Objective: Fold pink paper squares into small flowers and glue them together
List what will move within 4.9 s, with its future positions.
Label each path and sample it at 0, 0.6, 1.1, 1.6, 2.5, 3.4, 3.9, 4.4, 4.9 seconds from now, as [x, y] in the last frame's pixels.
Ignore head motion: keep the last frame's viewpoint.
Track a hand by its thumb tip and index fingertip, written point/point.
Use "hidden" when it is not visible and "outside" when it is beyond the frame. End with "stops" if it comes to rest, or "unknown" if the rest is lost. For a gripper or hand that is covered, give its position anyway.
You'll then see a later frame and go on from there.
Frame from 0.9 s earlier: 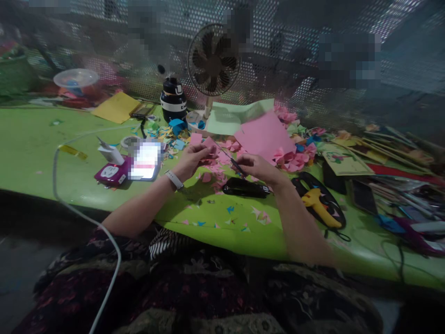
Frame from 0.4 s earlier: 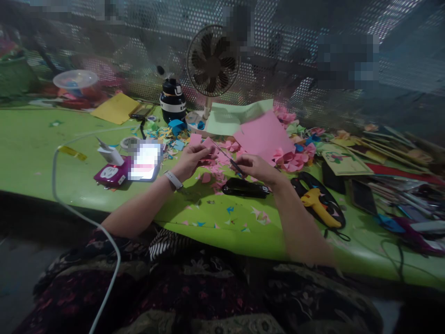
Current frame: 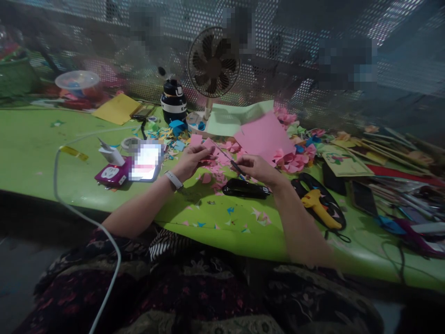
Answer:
small dark-handled scissors: [235, 166] [234, 166] [234, 166] [235, 168] [235, 171] [244, 169] [241, 167] [246, 165] hidden
small folded pink paper piece: [210, 147] [211, 148] [212, 149] [214, 154] [221, 158] [226, 161] stops
left hand: [213, 149]/[209, 152] [217, 150]/[212, 154] [217, 150]/[212, 155] [197, 132]/[211, 144] [208, 148]/[212, 147] [224, 167]/[223, 166] [223, 161]/[220, 160] [222, 158]/[219, 157] [222, 158]/[221, 152]
right hand: [228, 168]/[235, 169] [228, 168]/[234, 169] [228, 169]/[235, 170] [227, 167]/[233, 172] [229, 173]/[236, 177] [248, 170]/[250, 167] [241, 175]/[241, 175] [244, 161]/[243, 156] unknown

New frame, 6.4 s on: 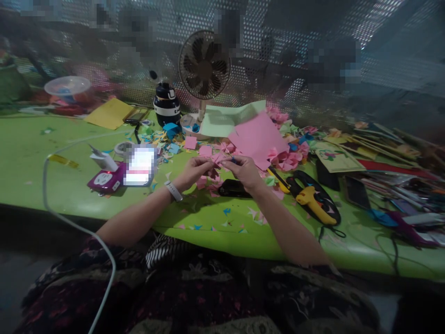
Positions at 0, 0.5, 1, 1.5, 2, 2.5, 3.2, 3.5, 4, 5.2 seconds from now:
small dark-handled scissors: [236, 161] [236, 158] [234, 162] [235, 164] [236, 164] [236, 164] [235, 164] [233, 164] [225, 166] [226, 165]
left hand: [218, 163]/[217, 169] [221, 167]/[222, 165] [219, 163]/[220, 165] [217, 160]/[217, 161] [219, 165]/[218, 164] [219, 164]/[218, 165] [217, 158]/[212, 163] [213, 155]/[210, 158] stops
right hand: [220, 162]/[222, 164] [221, 158]/[222, 159] [219, 160]/[219, 162] [223, 158]/[233, 173] [223, 160]/[229, 173] [221, 160]/[230, 174] [220, 162]/[220, 170] [219, 163]/[216, 166] [215, 166]/[210, 159] [215, 166]/[213, 157]

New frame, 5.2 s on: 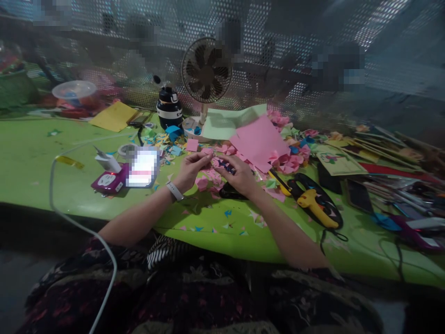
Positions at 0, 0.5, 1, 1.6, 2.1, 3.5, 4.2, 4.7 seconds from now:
left hand: [213, 156]/[209, 161] [214, 157]/[209, 162] [214, 158]/[210, 160] [214, 157]/[209, 160] [216, 158]/[211, 160] [207, 149]/[204, 156] [216, 159]/[212, 165] [215, 161]/[215, 163]
right hand: [217, 168]/[214, 159] [216, 169]/[213, 162] [216, 167]/[213, 160] [217, 166]/[214, 162] [218, 166]/[214, 161] [218, 168]/[216, 168] [216, 169]/[217, 174] [211, 171]/[214, 172]

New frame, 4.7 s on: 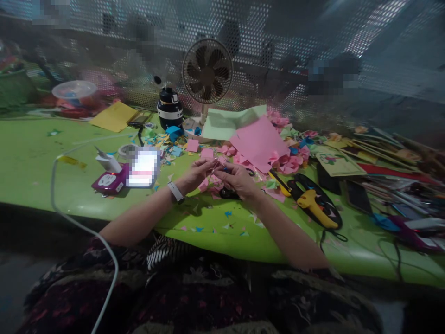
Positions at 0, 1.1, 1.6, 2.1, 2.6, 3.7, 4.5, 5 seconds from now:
small dark-handled scissors: [227, 170] [237, 163] [237, 163] [238, 163] [238, 173] [238, 163] [235, 168] [236, 170]
left hand: [216, 161]/[216, 163] [212, 155]/[212, 155] [217, 196]/[218, 189] [218, 185]/[219, 182] [223, 171]/[222, 168] [221, 170]/[223, 168] [218, 163]/[219, 163] [221, 167]/[219, 167]
right hand: [212, 172]/[214, 172] [222, 162]/[226, 165] [224, 163]/[226, 165] [224, 163]/[226, 164] [224, 165]/[224, 172] [224, 158]/[227, 163] [221, 164]/[220, 171] [223, 167]/[229, 179]

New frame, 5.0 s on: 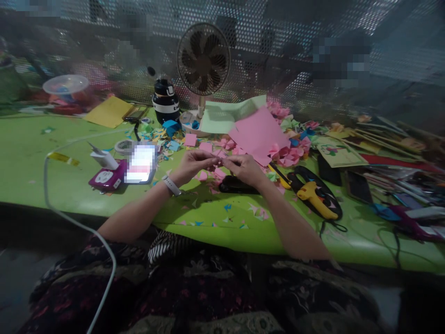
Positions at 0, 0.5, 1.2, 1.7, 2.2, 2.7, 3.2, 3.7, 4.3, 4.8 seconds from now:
small dark-handled scissors: [234, 163] [234, 164] [227, 163] stops
small folded pink paper piece: [220, 157] [220, 156] [211, 156] [211, 156] [214, 155] stops
left hand: [219, 160]/[217, 161] [220, 159]/[218, 161] [212, 150]/[207, 157] [212, 150]/[206, 158] [213, 152]/[212, 154] [213, 151]/[210, 154] [214, 152]/[211, 153] [214, 150]/[210, 155] [214, 153]/[211, 154] [217, 154]/[213, 153]
right hand: [221, 160]/[228, 172] [220, 161]/[228, 173] [214, 163]/[211, 158] [213, 163]/[212, 158] [218, 160]/[214, 155] [217, 161]/[213, 156] [218, 161]/[214, 156] [217, 161]/[213, 157] [217, 158]/[213, 156] [221, 154]/[217, 160]

